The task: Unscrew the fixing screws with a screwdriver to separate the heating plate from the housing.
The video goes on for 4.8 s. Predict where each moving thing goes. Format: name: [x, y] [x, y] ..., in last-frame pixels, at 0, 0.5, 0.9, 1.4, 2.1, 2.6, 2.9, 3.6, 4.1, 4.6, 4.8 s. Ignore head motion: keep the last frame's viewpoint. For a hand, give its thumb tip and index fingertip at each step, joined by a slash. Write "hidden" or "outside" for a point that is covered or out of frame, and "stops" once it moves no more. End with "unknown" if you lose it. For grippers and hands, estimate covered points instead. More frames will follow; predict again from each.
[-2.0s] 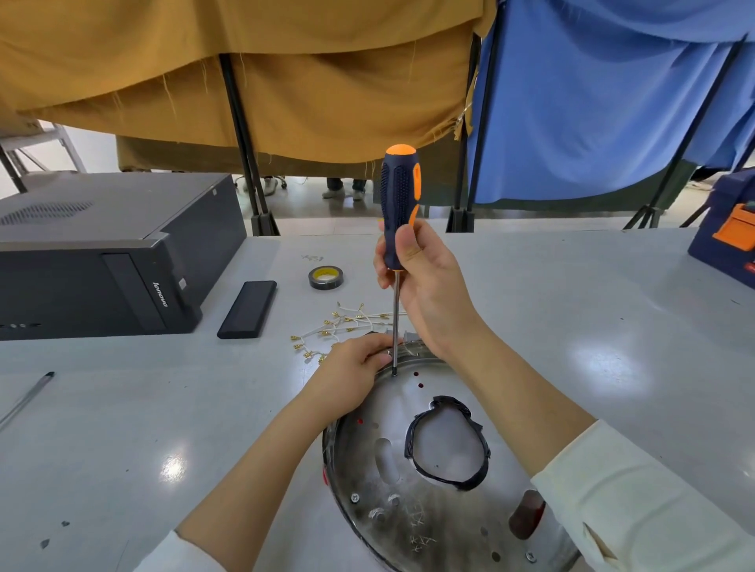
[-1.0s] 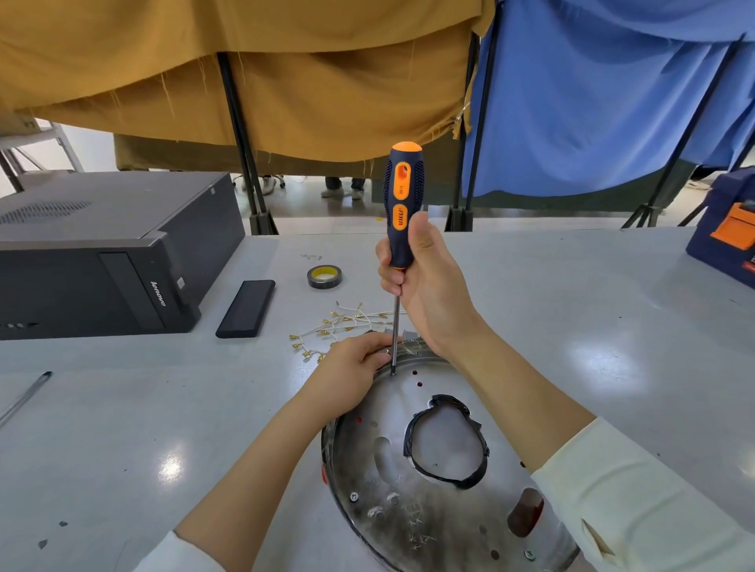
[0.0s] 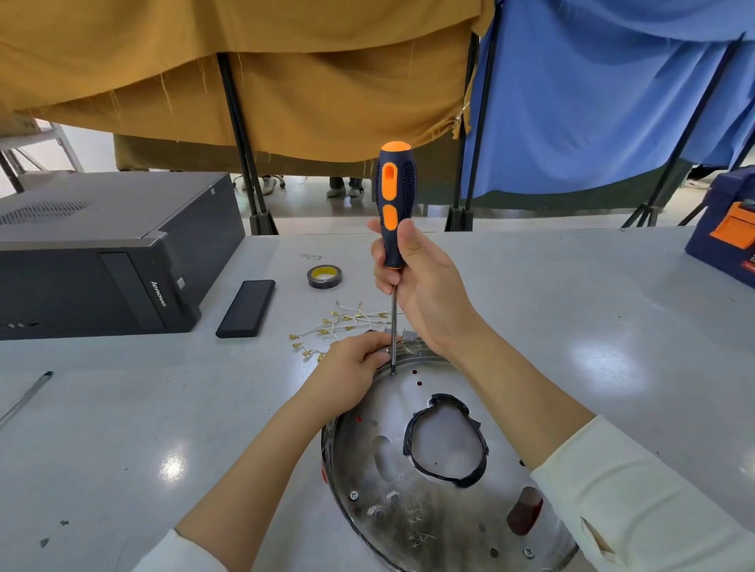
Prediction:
left hand: [383, 348]/[402, 333] [384, 348]/[404, 335] [383, 349]/[406, 337] [383, 349]/[403, 334] [381, 348]/[403, 333] [381, 348]/[403, 334] [382, 348]/[404, 333] [382, 349]/[406, 336] [384, 348]/[402, 345] [379, 366]/[401, 354] [390, 369]/[399, 354]
right hand: [395, 223]/[367, 227] [393, 229]/[370, 226] [402, 230]/[373, 228] [396, 231]/[373, 235] [380, 232]/[385, 230] [385, 225]/[381, 231] [395, 230]/[372, 235] [375, 242]/[392, 235] [378, 242]/[397, 237] [382, 242]/[397, 238] [399, 237]/[387, 232]

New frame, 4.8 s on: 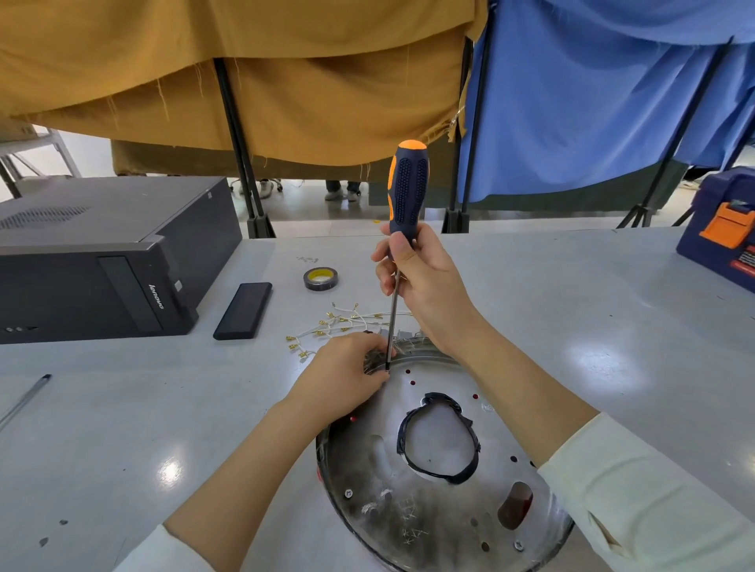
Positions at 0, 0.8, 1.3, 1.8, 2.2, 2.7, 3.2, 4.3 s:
navy and orange screwdriver: [400, 251] [447, 236] [476, 293] [451, 331] [446, 332] [445, 332] [456, 324] [457, 341]
round metal and red housing with heating plate: [442, 455] [442, 455] [442, 455] [447, 463] [441, 462] [440, 459] [443, 456] [426, 471]
small metal screw: [387, 370] [374, 351] [339, 333] hidden hidden hidden hidden hidden
left hand: [385, 368]/[394, 353] [375, 360]/[382, 359] [334, 339]/[346, 332] [354, 354]/[355, 345] [389, 315]/[395, 316] [404, 316]/[405, 318] [406, 306]/[412, 311] [391, 348]/[399, 338]
right hand: [392, 238]/[380, 234] [440, 223]/[436, 218] [452, 292]/[442, 285] [442, 372]/[428, 350] [455, 371]/[432, 351] [457, 368]/[435, 350] [453, 358]/[440, 336] [466, 371]/[445, 355]

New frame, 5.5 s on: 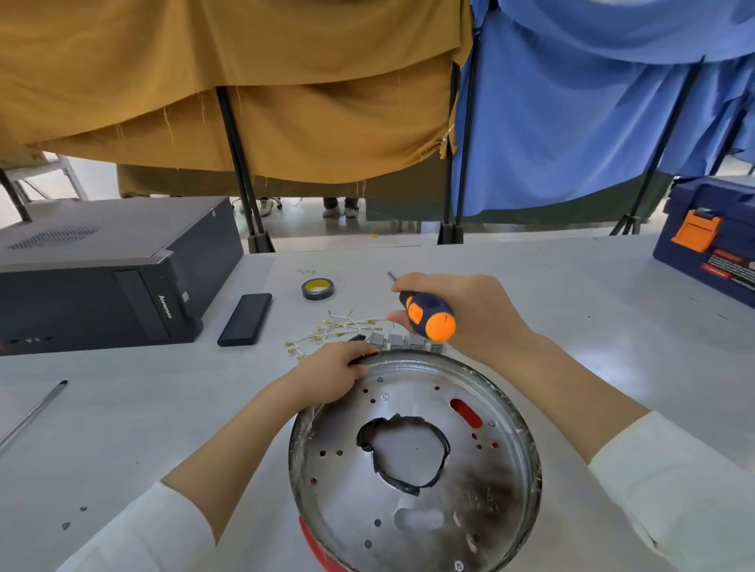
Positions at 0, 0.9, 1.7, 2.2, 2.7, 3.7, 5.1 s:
navy and orange screwdriver: [414, 302] [424, 292] [421, 295] [411, 298] [422, 290] [411, 287] [392, 267]
small metal screw: [500, 517] [500, 517] [387, 377] stops
right hand: [391, 318]/[395, 289] [396, 281]/[443, 304] [393, 284]/[437, 308] [380, 288]/[426, 311] [392, 278]/[433, 304] [380, 271]/[420, 302] [366, 236]/[379, 237]

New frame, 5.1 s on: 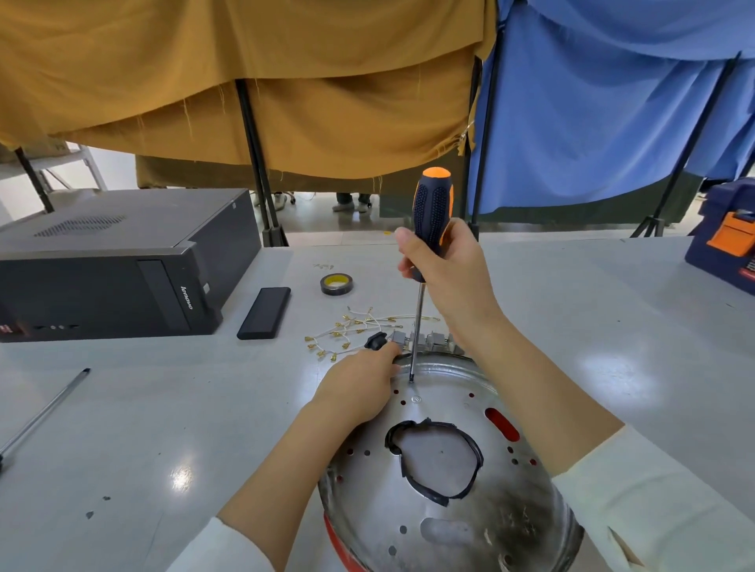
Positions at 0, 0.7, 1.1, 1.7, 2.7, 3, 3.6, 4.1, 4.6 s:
right hand: [400, 234]/[412, 235] [392, 238]/[408, 235] [394, 241]/[411, 237] [402, 235]/[419, 238] [397, 246]/[413, 242] [418, 240]/[396, 238] [408, 243]/[408, 244] [410, 242]/[407, 246] [390, 249]/[405, 243]

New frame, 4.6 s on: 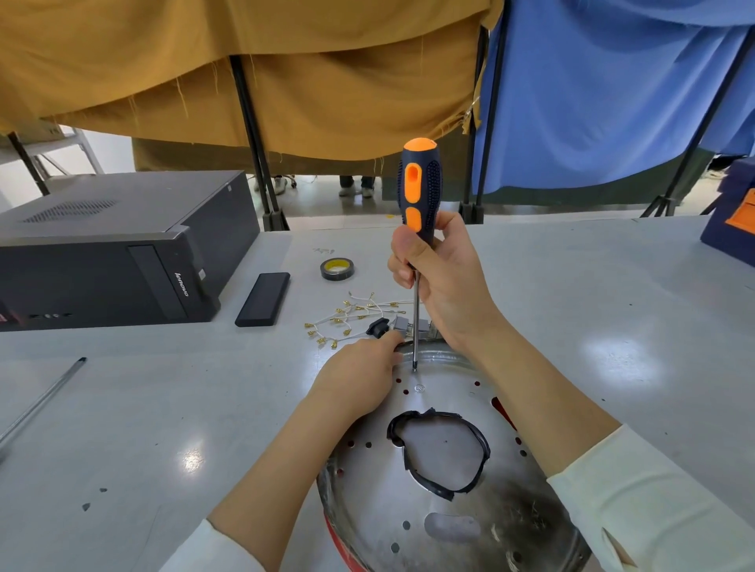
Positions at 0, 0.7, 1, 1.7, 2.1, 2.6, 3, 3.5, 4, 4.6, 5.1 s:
navy and orange screwdriver: [418, 252] [415, 249] [418, 250] [414, 247] [415, 248] [416, 247] [421, 249] [426, 244] [429, 221] [481, 269] [461, 326]
small metal screw: [415, 370] [414, 370] [414, 370] [415, 370] [414, 370] [414, 371] [415, 371] [417, 365] [390, 344] hidden hidden
left hand: [391, 348]/[397, 339] [391, 348]/[398, 339] [393, 348]/[397, 341] [391, 349]/[396, 339] [391, 350]/[397, 340] [391, 349]/[397, 340] [401, 355]/[410, 336] [420, 358]/[409, 358] [383, 338]/[386, 346] [342, 325]/[347, 325] [400, 302]/[400, 303]
right hand: [391, 229]/[407, 223] [426, 213]/[391, 219] [392, 227]/[408, 220] [426, 212]/[390, 219] [414, 221]/[394, 219] [426, 214]/[395, 221] [410, 227]/[411, 222] [430, 218]/[405, 212] [411, 203]/[426, 200] [438, 289]/[424, 262] [462, 361]/[447, 336]

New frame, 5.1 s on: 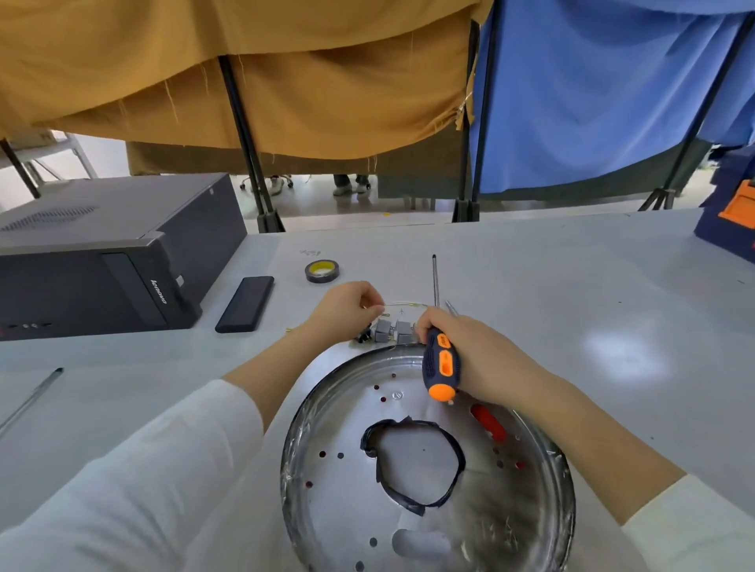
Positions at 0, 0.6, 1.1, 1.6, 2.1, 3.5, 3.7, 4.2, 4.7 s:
navy and orange screwdriver: [438, 331] [436, 343] [441, 335] [463, 338] [446, 343] [448, 280] [443, 268] [441, 258] [434, 274]
round metal and red housing with heating plate: [423, 475] [422, 480] [422, 476] [418, 478] [401, 468] [429, 480] stops
left hand: [380, 306]/[380, 307] [393, 309]/[394, 310] [409, 309]/[410, 317] [376, 354]/[383, 349] [348, 371]/[345, 356] [381, 362]/[389, 357] [382, 361]/[389, 352] [384, 359]/[385, 353] [380, 357]/[383, 355]
right hand: [439, 367]/[422, 342] [445, 373]/[429, 353] [442, 363]/[430, 342] [462, 372]/[445, 345] [447, 379]/[432, 355] [409, 295]/[418, 278] [405, 286]/[440, 276] [402, 244]/[464, 276] [401, 258]/[452, 290]

